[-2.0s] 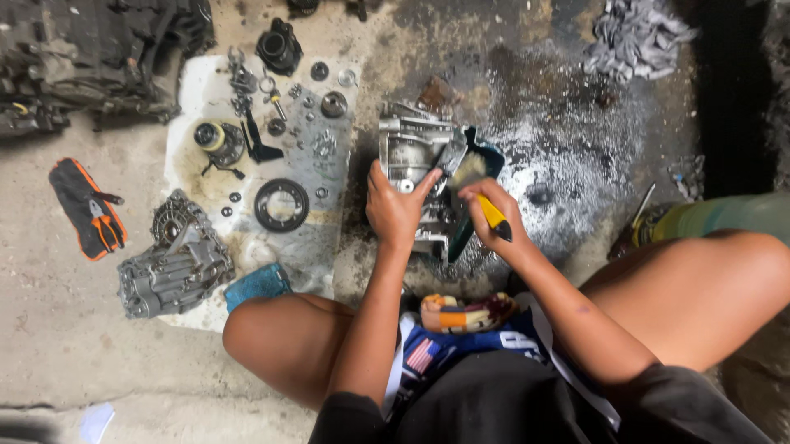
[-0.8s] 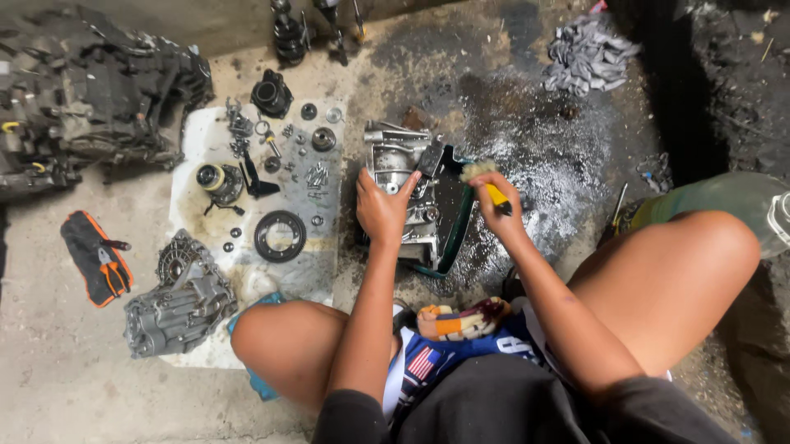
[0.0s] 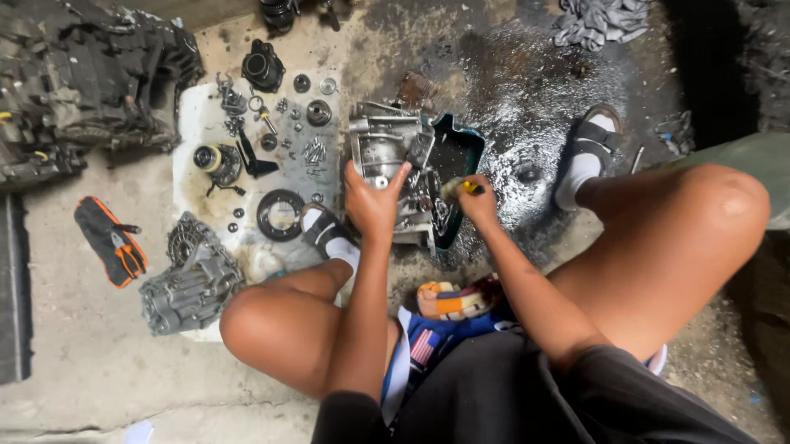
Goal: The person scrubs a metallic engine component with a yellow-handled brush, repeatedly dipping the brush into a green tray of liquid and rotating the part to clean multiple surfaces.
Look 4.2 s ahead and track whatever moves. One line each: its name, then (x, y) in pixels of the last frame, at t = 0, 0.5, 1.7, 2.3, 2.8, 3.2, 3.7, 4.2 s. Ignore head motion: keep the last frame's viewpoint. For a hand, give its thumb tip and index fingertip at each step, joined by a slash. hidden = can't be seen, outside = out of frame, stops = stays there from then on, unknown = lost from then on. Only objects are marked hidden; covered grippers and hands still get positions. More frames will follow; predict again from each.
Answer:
yellow-handled brush: (464, 189) hidden (494, 134) (506, 181) (488, 139) (463, 160) (462, 161) (443, 150)
silver metal engine housing: (393, 166) (401, 182) (430, 165) (429, 163) (425, 163) (421, 160) (417, 163) (416, 167)
left hand: (407, 166)/(350, 163) (417, 194)/(359, 185) (417, 161)/(392, 158) (406, 160)/(387, 163) (405, 159)/(391, 167) (402, 157)/(389, 167) (401, 158)/(390, 168) (378, 167)/(392, 179)
right hand: (455, 180)/(463, 173) (440, 176)/(439, 162) (476, 134)/(471, 131) (488, 177)/(483, 179) (478, 147)/(474, 139) (452, 169)/(440, 156) (453, 171)/(436, 156) (429, 163)/(417, 145)

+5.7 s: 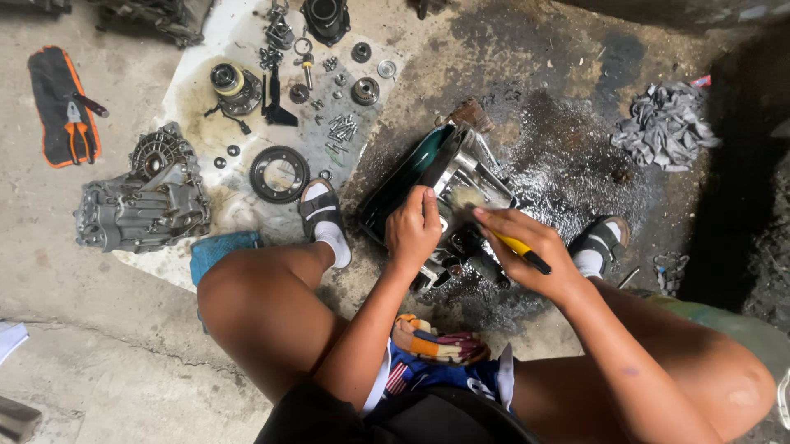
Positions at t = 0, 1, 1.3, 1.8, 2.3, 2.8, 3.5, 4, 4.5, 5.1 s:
yellow-handled brush: (504, 234) (483, 232) (492, 234) (483, 213) (488, 201) (476, 205) (480, 211) (502, 231) (492, 226) (484, 218)
left hand: (430, 192)/(430, 197) (430, 193)/(435, 200) (447, 194)/(442, 200) (445, 196)/(439, 199) (452, 196)/(445, 202) (454, 208)/(445, 213) (431, 201)/(427, 204) (428, 197)/(421, 199) (430, 202)/(421, 205) (438, 198)/(424, 202)
right hand: (485, 235)/(476, 216) (468, 231)/(456, 214) (486, 242)/(474, 209) (477, 222)/(465, 189) (481, 210)/(484, 191) (474, 217)/(479, 202) (474, 223)/(478, 215) (491, 241)/(494, 229) (479, 236)/(483, 226) (472, 229)/(481, 220)

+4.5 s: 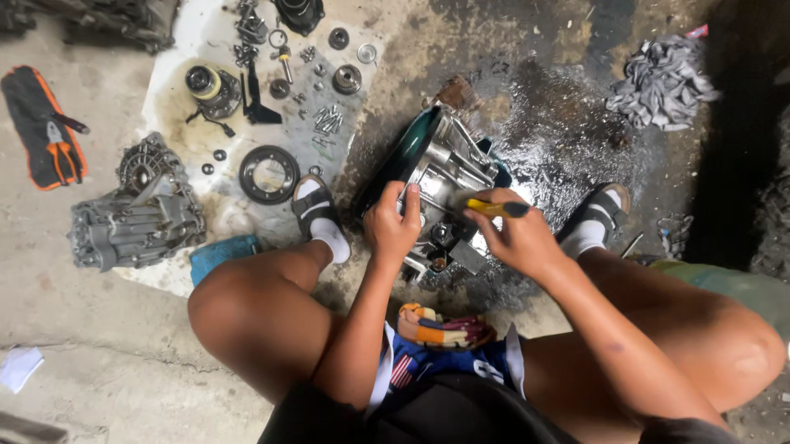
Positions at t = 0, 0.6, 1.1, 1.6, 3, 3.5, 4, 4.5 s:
yellow-handled brush: (485, 206) (475, 200) (470, 206) (482, 183) (450, 173) (487, 182) (474, 176) (477, 176)
left hand: (418, 188)/(410, 192) (427, 183)/(414, 189) (419, 181)/(409, 187) (433, 183)/(430, 199) (390, 164)/(409, 183) (421, 157)/(426, 185) (407, 155)/(413, 170) (403, 148)/(406, 167)
right hand: (472, 218)/(475, 208) (464, 211)/(472, 202) (468, 217)/(465, 205) (468, 195)/(468, 185) (427, 183)/(426, 166) (464, 198)/(460, 184) (449, 188)/(447, 177) (455, 194)/(458, 184)

